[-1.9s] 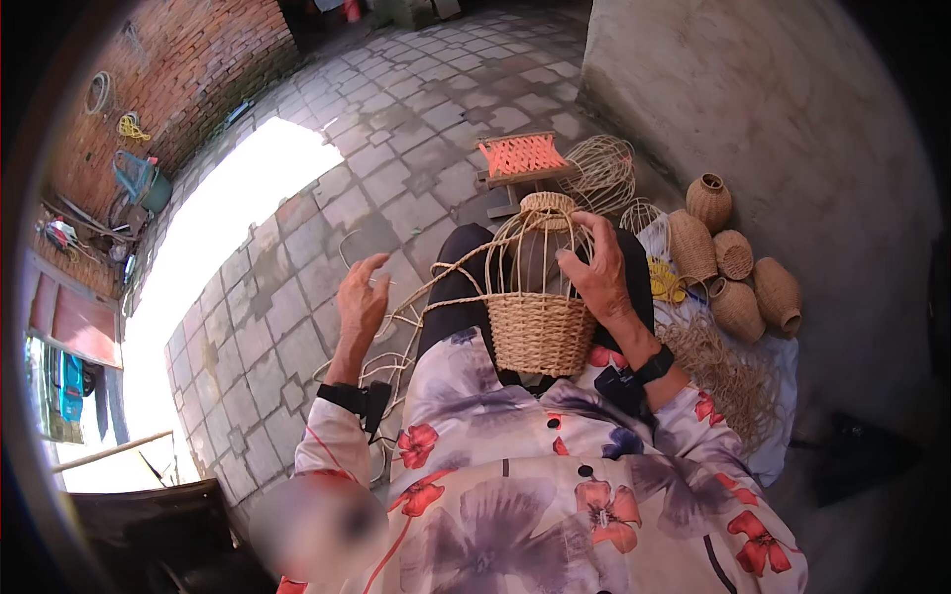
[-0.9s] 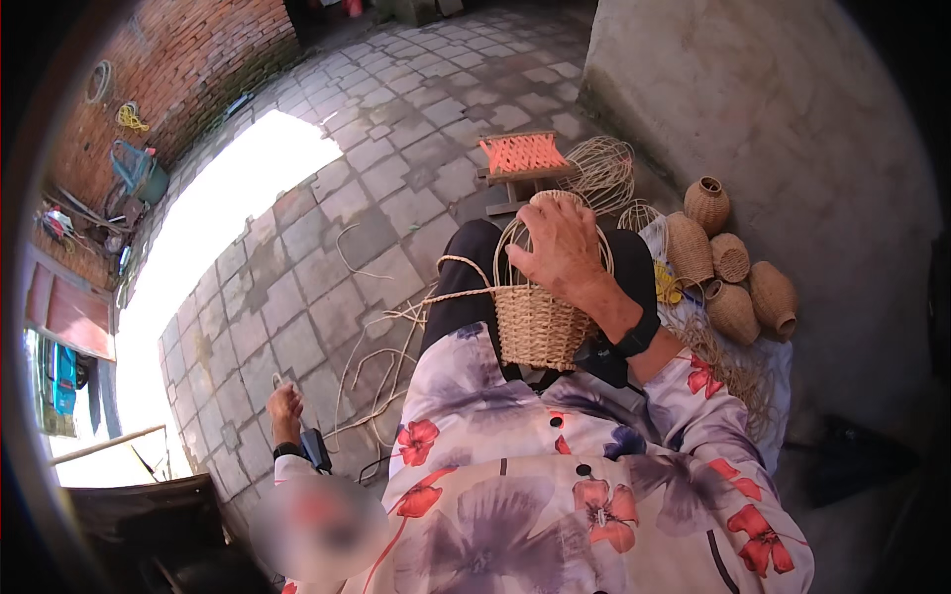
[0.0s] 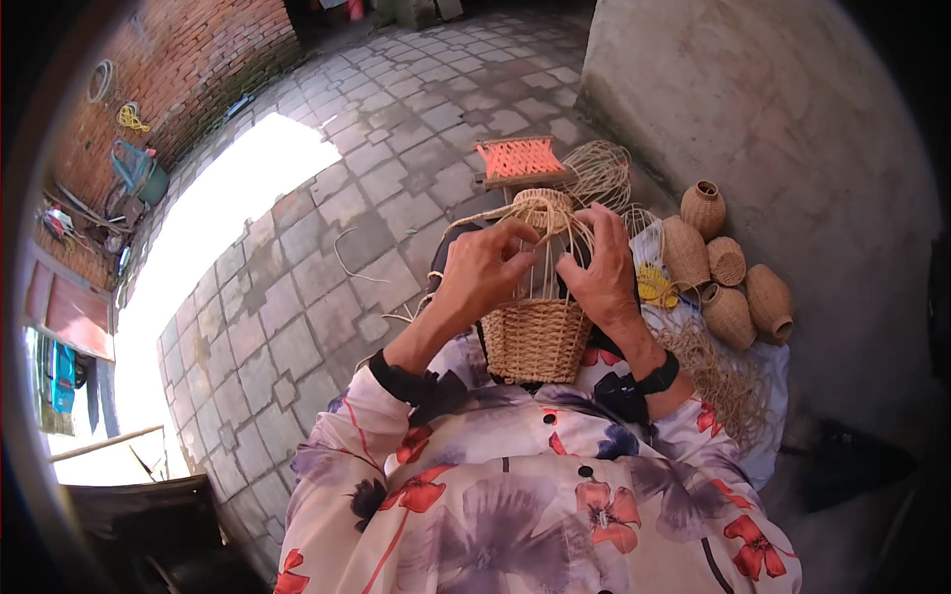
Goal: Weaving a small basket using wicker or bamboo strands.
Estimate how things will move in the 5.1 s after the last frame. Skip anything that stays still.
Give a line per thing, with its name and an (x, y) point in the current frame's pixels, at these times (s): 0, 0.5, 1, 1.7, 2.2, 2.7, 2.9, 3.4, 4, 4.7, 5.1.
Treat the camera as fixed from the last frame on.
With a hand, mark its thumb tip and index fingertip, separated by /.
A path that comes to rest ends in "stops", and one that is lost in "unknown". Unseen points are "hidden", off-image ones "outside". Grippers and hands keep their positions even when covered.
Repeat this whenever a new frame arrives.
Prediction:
long wicker weaving strand: (498, 214) (525, 279) (553, 289) (499, 251) (529, 254) (527, 250) (523, 247) (406, 260) (458, 356) (436, 294) (381, 291)
left hand: (524, 257)/(523, 240) (505, 257)/(507, 253) (516, 259)/(527, 242) (455, 253)/(458, 251) (498, 264)/(507, 247) (495, 271)/(498, 260) (491, 270)/(493, 253) (333, 275)/(326, 259) (477, 284)/(468, 285) (303, 294)/(297, 278) (296, 299)/(294, 306)

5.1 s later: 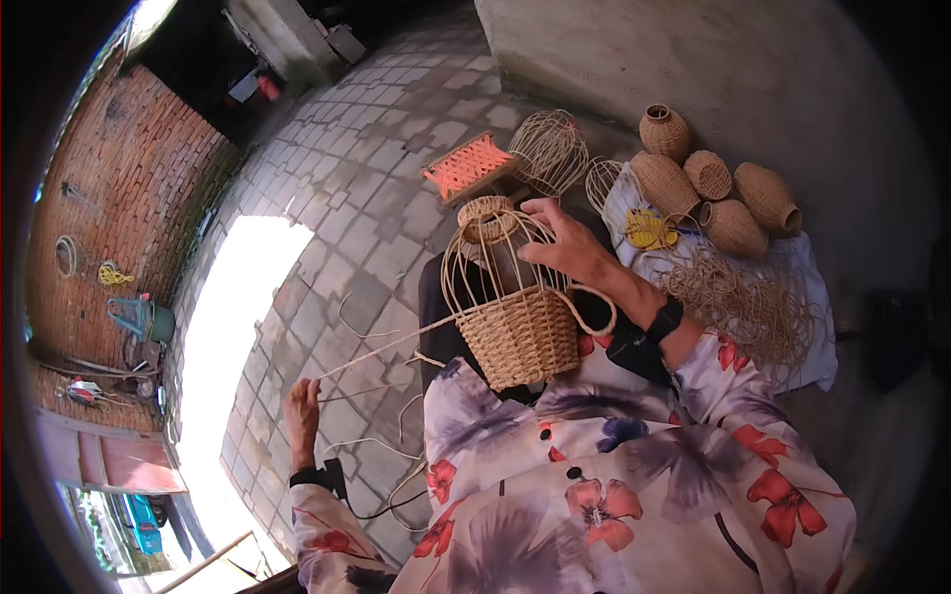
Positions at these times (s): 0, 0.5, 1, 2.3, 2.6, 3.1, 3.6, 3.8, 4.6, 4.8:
partly woven wicker basket: (510, 297) (512, 294) (510, 294) (509, 300) (510, 296) (519, 301) (528, 290) (525, 290) (509, 296) (506, 297)
long wicker weaving strand: (386, 346) (431, 338) (457, 317) (462, 313) (506, 294) (515, 346) (514, 335) (504, 337) (420, 251) (425, 238)
left hand: (315, 383)/(317, 389) (348, 354)/(342, 338) (442, 317)/(448, 328) (444, 309)/(452, 301) (465, 316)/(474, 299) (470, 359)/(480, 374) (473, 335)/(482, 351) (462, 342)/(464, 347) (471, 281)/(466, 265) (464, 285)/(454, 269)
right hand: (527, 250)/(528, 205) (520, 251)/(523, 210) (582, 284)/(573, 280) (460, 262)/(467, 225) (492, 250)/(500, 215) (561, 257)/(566, 215) (576, 260)/(585, 216) (575, 261)/(584, 218) (535, 244)/(536, 216) (498, 251)/(498, 222)

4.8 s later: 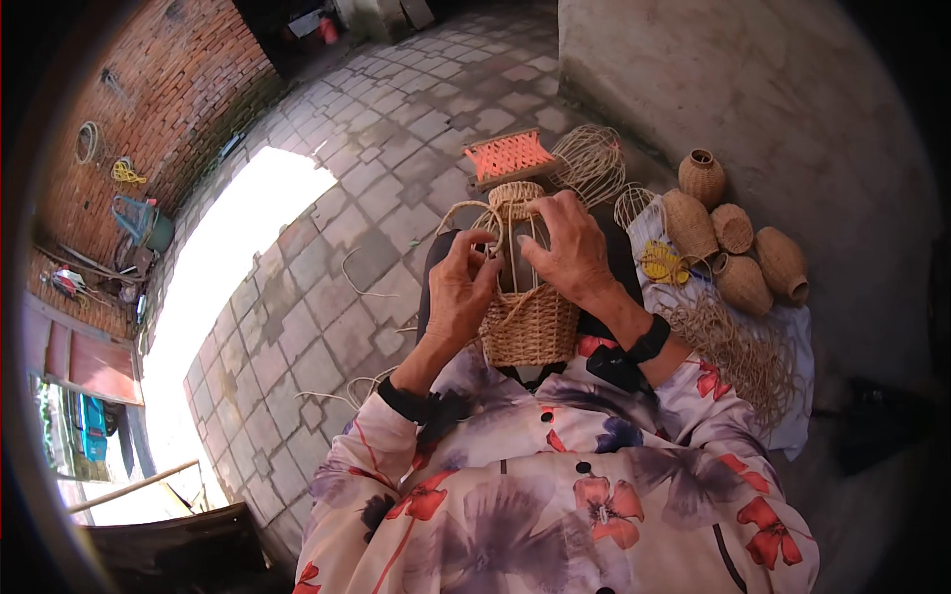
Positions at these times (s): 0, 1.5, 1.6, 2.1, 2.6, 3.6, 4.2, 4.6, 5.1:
long wicker weaving strand: (458, 208) (483, 200) (480, 239) (410, 297) (419, 271) (462, 252) (494, 269) (506, 296) (513, 244)
left hand: (490, 260)/(484, 242) (482, 257)/(482, 239) (455, 273)/(454, 251) (314, 335)/(317, 332) (365, 289)/(357, 279) (457, 254)/(460, 256) (477, 248)/(481, 230) (485, 271)/(486, 264) (489, 276)/(496, 256)
right hand: (531, 237)/(539, 209) (573, 251)/(564, 232) (573, 250)/(564, 232) (569, 239)/(564, 225) (559, 228)/(556, 215) (550, 239)/(541, 230) (590, 246)/(587, 239) (587, 249)/(586, 240) (552, 248)/(567, 216)

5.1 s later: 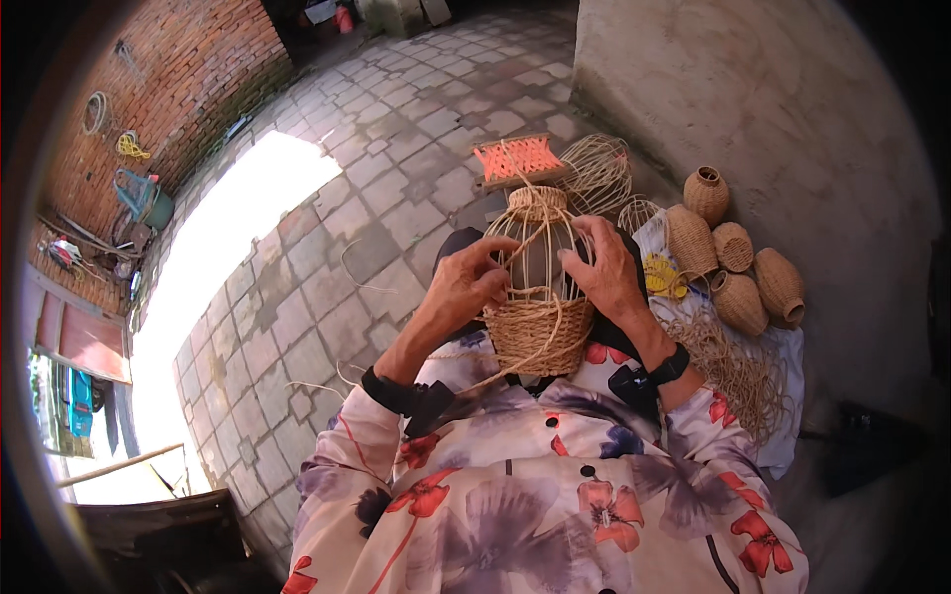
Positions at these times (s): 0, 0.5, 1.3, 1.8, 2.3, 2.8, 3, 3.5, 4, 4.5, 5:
long wicker weaving strand: (523, 247) (400, 318) (431, 295) (442, 300) (452, 296) (484, 210) (492, 209) (457, 258) (519, 255) (529, 262) (491, 266)
left hand: (498, 277)/(506, 258) (259, 318)/(250, 304) (375, 293)/(375, 304) (403, 286)/(397, 297) (431, 265)/(433, 274) (503, 256)/(499, 236) (483, 250)/(481, 242) (439, 284)/(439, 290) (490, 254)/(490, 248) (499, 258)/(500, 243) (461, 292)/(457, 264)
right hand: (562, 253)/(579, 224) (571, 251)/(585, 223) (564, 252)/(578, 223) (570, 237)/(590, 213) (567, 238)/(573, 215) (582, 244)/(587, 224) (585, 245)/(589, 224) (590, 248)/(593, 228) (592, 251)/(592, 233) (563, 241)/(574, 218) (567, 242)/(574, 222)

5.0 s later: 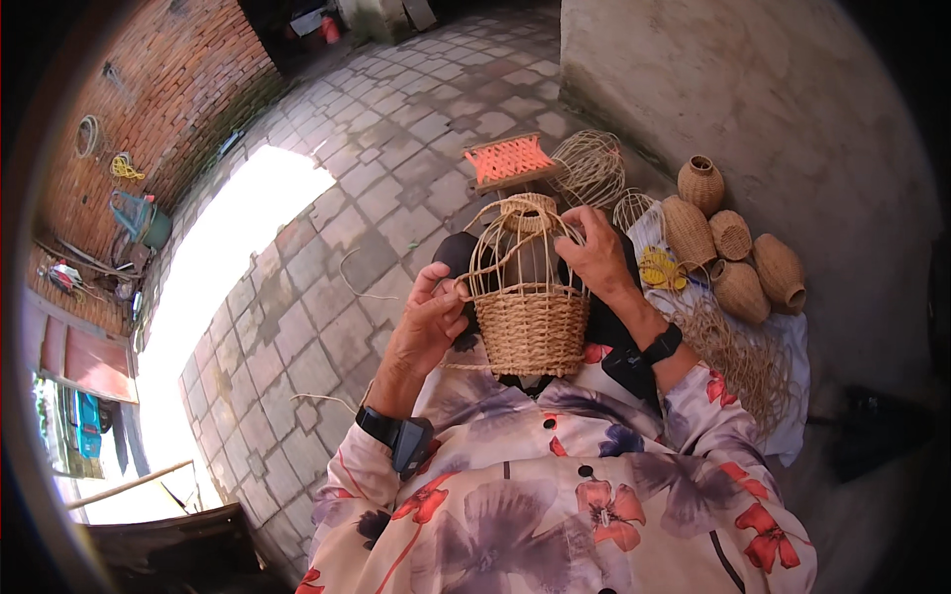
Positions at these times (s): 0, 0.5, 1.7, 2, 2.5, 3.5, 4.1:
long wicker weaving strand: (487, 269) (451, 290) (455, 298) (462, 300) (445, 230) (453, 298) (511, 245)
left hand: (459, 295)/(453, 268) (420, 263)/(426, 264) (446, 290)/(462, 303) (441, 288)/(454, 293) (487, 256)/(493, 246) (412, 287)/(430, 284) (500, 254)/(500, 248)
right hand: (562, 240)/(568, 220) (569, 247)/(572, 216) (573, 249)/(574, 220) (578, 253)/(581, 225) (573, 253)/(578, 231) (547, 253)/(554, 213) (566, 255)/(571, 219)

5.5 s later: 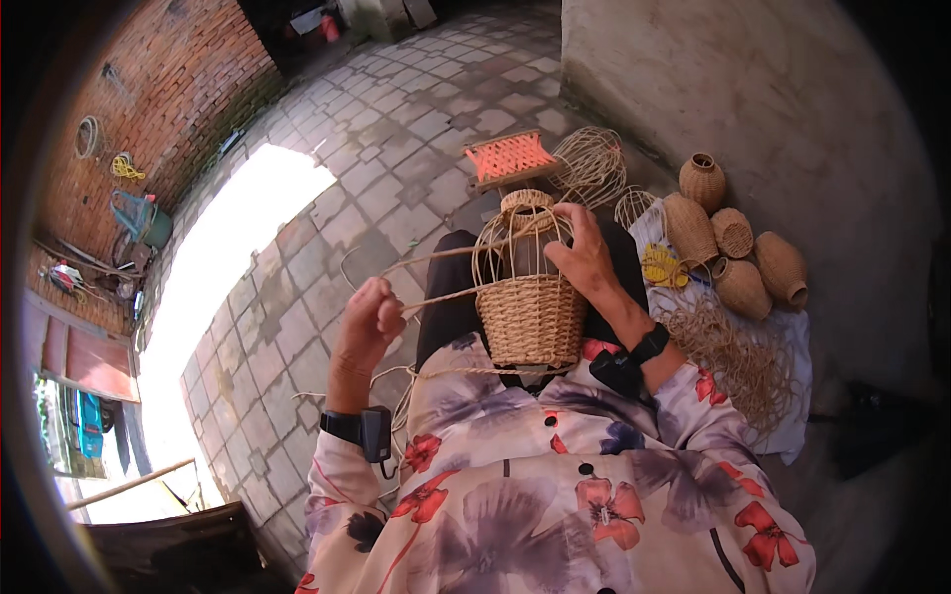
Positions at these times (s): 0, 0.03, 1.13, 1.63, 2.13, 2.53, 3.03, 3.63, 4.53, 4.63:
partly woven wicker basket: (529, 282) (528, 282) (556, 224) (566, 217) (558, 251) (550, 271) (532, 281) (530, 289) (519, 289) (520, 288)
long wicker weaving strand: (438, 298) (430, 293) (456, 284) (510, 274) (435, 195) (506, 195) (452, 249) (490, 262) (465, 210) (460, 212)
left hand: (391, 296)/(402, 289) (371, 291)/(383, 286) (337, 293)/(333, 296) (501, 256)/(507, 276) (473, 239)/(475, 246) (498, 264)/(497, 253) (511, 276)/(522, 253) (473, 279)/(480, 266) (492, 249)/(490, 236) (494, 252)/(491, 233)
right hand: (550, 244)/(558, 206) (551, 243)/(560, 205) (585, 221)/(619, 159) (598, 232)/(636, 165) (605, 230)/(625, 189) (590, 240)/(597, 205) (546, 246)/(558, 205) (554, 248)/(558, 213) (555, 248)/(550, 231) (555, 248)/(550, 231)

